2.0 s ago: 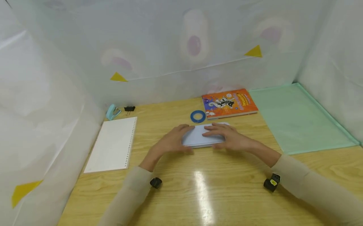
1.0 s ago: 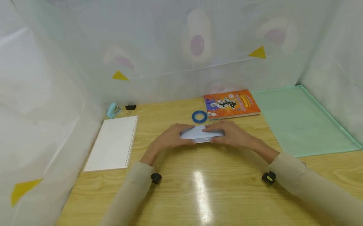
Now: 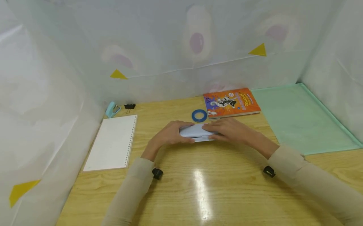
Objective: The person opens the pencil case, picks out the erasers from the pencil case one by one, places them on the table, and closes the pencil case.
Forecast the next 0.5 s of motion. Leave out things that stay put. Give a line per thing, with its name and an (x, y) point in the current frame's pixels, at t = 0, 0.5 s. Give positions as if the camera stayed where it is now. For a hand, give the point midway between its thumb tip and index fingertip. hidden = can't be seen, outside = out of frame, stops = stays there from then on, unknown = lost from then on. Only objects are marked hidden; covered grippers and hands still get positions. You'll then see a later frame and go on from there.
right hand: (208, 133) (217, 136)

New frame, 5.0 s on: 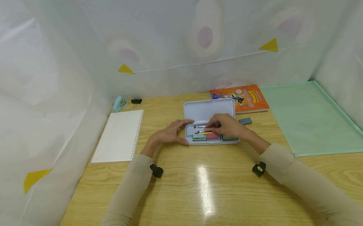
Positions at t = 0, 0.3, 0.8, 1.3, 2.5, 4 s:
light pink eraser: (209, 128) (209, 129) (210, 130) (229, 124) (259, 118) (260, 119)
right hand: (210, 130) (214, 130) (214, 130) (234, 123) (262, 117) (237, 132)

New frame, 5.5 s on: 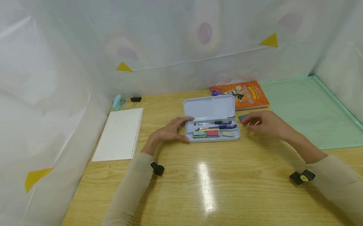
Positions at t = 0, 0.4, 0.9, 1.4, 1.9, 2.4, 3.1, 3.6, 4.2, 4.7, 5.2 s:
pale green eraser: (229, 134) (228, 134) (227, 134) (227, 135) (245, 122) (260, 121) (262, 121) stops
hot pink eraser: (212, 133) (212, 133) (212, 133) (212, 133) (212, 133) (212, 133) (212, 133) (212, 133) (212, 133) (212, 133) (229, 126)
right hand: (246, 126) (234, 135) (232, 134) (231, 135) (248, 119) (262, 117) (269, 116) (235, 128) (218, 133) (218, 134) (232, 127)

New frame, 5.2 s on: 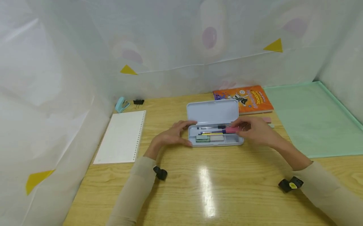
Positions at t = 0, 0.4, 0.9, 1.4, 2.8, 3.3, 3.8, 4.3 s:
hot pink eraser: (233, 130) (253, 130) (253, 134) stops
white eraser: (216, 138) (216, 138) (216, 138) (216, 138) (215, 139) (215, 141) (222, 136) (251, 129)
right hand: (236, 131) (257, 131) (258, 133) (261, 130) (220, 139) (218, 140) (225, 134) (255, 127)

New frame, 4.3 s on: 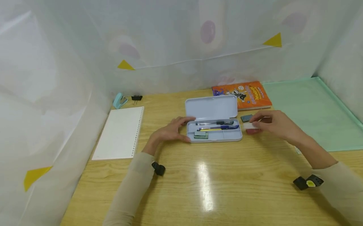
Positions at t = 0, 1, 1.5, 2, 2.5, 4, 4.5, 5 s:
white eraser: (250, 126) (268, 128) stops
light blue eraser: (200, 133) (200, 133) (200, 133) (200, 133) (200, 133) (248, 131) (254, 135) (255, 135)
right hand: (253, 123) (275, 125) (262, 121) (216, 130) (204, 134) (252, 131) (259, 135) (262, 127)

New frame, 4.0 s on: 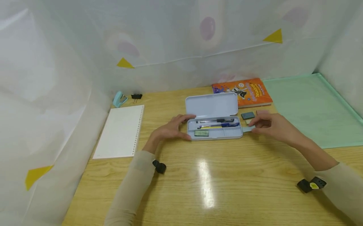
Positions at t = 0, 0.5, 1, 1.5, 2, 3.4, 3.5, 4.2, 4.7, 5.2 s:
light blue eraser: (248, 129) (255, 133) stops
green patterned eraser: (201, 133) (201, 133) (201, 133) (201, 133) (201, 133) (199, 136) (200, 135) (238, 122) (270, 131) (274, 133)
right hand: (252, 128) (260, 132) (262, 125) (228, 127) (205, 136) (204, 134) (204, 133) (244, 121) (276, 126) (281, 126)

